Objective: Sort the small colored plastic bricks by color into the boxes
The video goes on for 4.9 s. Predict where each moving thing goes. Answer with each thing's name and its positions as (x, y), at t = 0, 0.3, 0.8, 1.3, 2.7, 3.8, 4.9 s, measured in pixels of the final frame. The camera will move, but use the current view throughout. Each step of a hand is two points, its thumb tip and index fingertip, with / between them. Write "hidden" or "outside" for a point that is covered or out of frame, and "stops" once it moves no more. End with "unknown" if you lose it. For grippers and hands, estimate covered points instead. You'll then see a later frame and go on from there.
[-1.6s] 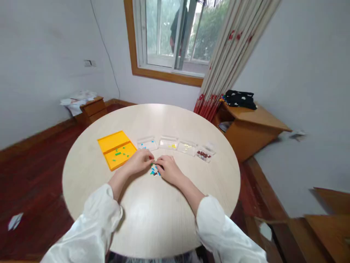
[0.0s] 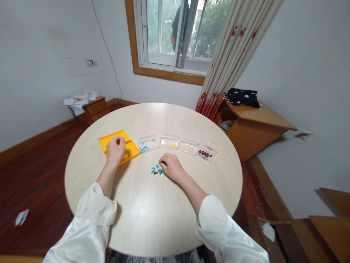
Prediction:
small green brick: hidden (161, 160) (162, 157) (161, 156) (123, 143) hidden hidden
small white brick: hidden hidden hidden hidden hidden (154, 165) (195, 141)
left hand: (123, 138)/(122, 144) (119, 138)/(121, 141) (143, 144)/(143, 145) (162, 159)/(163, 159) (123, 141)/(120, 150) (152, 151)/(145, 159) (149, 159)/(152, 160)
right hand: (161, 164)/(159, 166) (162, 161)/(159, 162) (162, 157)/(163, 156) (162, 157)/(163, 157) (156, 166)/(154, 167) (156, 167)/(152, 168) (196, 142)/(193, 140)

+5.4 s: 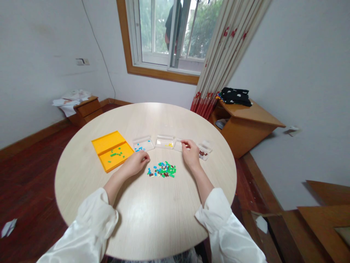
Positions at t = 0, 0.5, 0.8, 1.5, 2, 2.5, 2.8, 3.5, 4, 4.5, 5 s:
small white brick: (149, 160) (154, 157) (155, 157) (178, 142) (190, 139) hidden hidden hidden hidden hidden hidden
small white brick: hidden hidden hidden hidden hidden (154, 163) (155, 157) (155, 155) (161, 152) (186, 142) (188, 140)
left hand: (148, 160)/(149, 163) (156, 157)/(153, 160) (157, 158)/(154, 161) (156, 161)/(160, 163) (154, 164)/(159, 166) (153, 163)/(154, 165) (155, 157)/(154, 159) (157, 155)/(152, 154) (157, 154)/(154, 154) (154, 162)/(154, 164) (151, 166)/(154, 167)
right hand: (183, 144)/(180, 143) (157, 159)/(154, 157) (156, 161)/(155, 160) (179, 143)/(178, 144) (190, 141)/(188, 139) (187, 143)/(183, 140) (178, 146)/(174, 144) (155, 158)/(153, 158) (162, 153)/(159, 155) (186, 142)/(184, 142) (189, 142)/(186, 140)

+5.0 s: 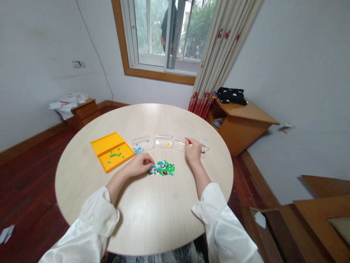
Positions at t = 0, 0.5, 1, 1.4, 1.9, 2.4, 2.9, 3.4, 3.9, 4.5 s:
small blue brick: hidden (154, 166) (155, 159) (146, 149) (137, 143) hidden hidden hidden hidden hidden
small blue brick: hidden hidden hidden hidden hidden hidden (162, 160) (162, 157) (165, 154) (163, 153)
left hand: (151, 165)/(154, 166) (154, 167)/(155, 169) (154, 161)/(154, 161) (146, 150)/(147, 150) (138, 146)/(137, 142) (143, 149)/(144, 147) (155, 160)/(155, 162) (153, 158)/(153, 161) (153, 156)/(152, 159) (154, 157)/(155, 155)
right hand: (187, 140)/(184, 139) (183, 142)/(180, 141) (180, 142)/(177, 142) (180, 143)/(176, 142) (179, 143)/(175, 142) (173, 147)/(169, 146) (161, 164)/(161, 161) (163, 159)/(160, 158) (167, 155)/(162, 154) (165, 153)/(162, 151)

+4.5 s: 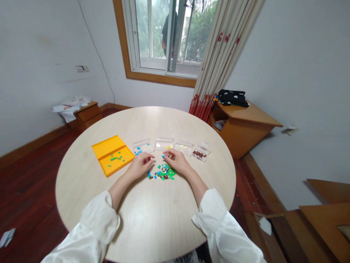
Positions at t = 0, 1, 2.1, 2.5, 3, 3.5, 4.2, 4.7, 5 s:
small blue brick: (164, 156) (140, 149) hidden hidden hidden hidden hidden hidden hidden
small blue brick: hidden hidden (163, 159) (161, 158) (158, 159) (153, 153) (141, 151) hidden hidden
left hand: (154, 160)/(155, 159) (139, 150)/(140, 151) (144, 152)/(145, 152) (157, 159)/(158, 156) (157, 159)/(158, 161) (152, 155)/(155, 155) (139, 153)/(141, 150) (142, 153)/(144, 152) (141, 154)/(143, 154)
right hand: (165, 157)/(162, 155) (165, 162)/(162, 163) (162, 158)/(162, 159) (159, 158)/(160, 160) (157, 159)/(159, 161) (158, 159)/(155, 157) (160, 168)/(158, 167) stops

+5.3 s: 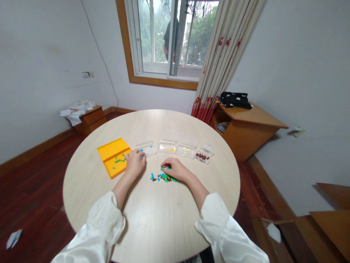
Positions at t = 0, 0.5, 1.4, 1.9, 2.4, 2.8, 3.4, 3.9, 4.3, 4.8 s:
small green brick: hidden (161, 168) (160, 164) (155, 159) (128, 149) (123, 149) hidden hidden hidden hidden
small green brick: hidden hidden hidden hidden hidden (162, 165) (162, 163) (160, 164) (150, 156) (127, 150)
left hand: (144, 156)/(146, 156) (144, 155)/(146, 155) (161, 166)/(160, 165) (154, 160)/(155, 160) (127, 149)/(128, 153) (122, 148)/(121, 156) (142, 153)/(142, 154) (159, 166)/(161, 164) (150, 157)/(150, 158) (125, 150)/(124, 154)

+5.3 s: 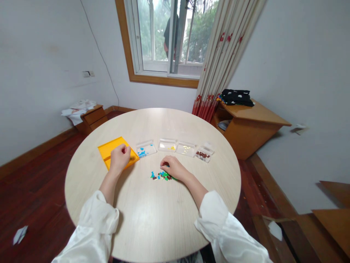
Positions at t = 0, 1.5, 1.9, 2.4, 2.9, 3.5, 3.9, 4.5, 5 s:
small blue brick: (161, 167) (160, 161) (154, 155) (141, 150) hidden hidden hidden hidden hidden
left hand: (129, 148)/(126, 154) (160, 161)/(161, 163) (153, 157)/(154, 158) (140, 152)/(140, 154) (142, 151)/(143, 153) stops
right hand: (162, 168)/(161, 168) (160, 161)/(159, 162) (161, 161)/(158, 159) (160, 164)/(157, 162) (159, 168)/(156, 169) (157, 173)/(150, 175) (158, 171)/(155, 173) stops

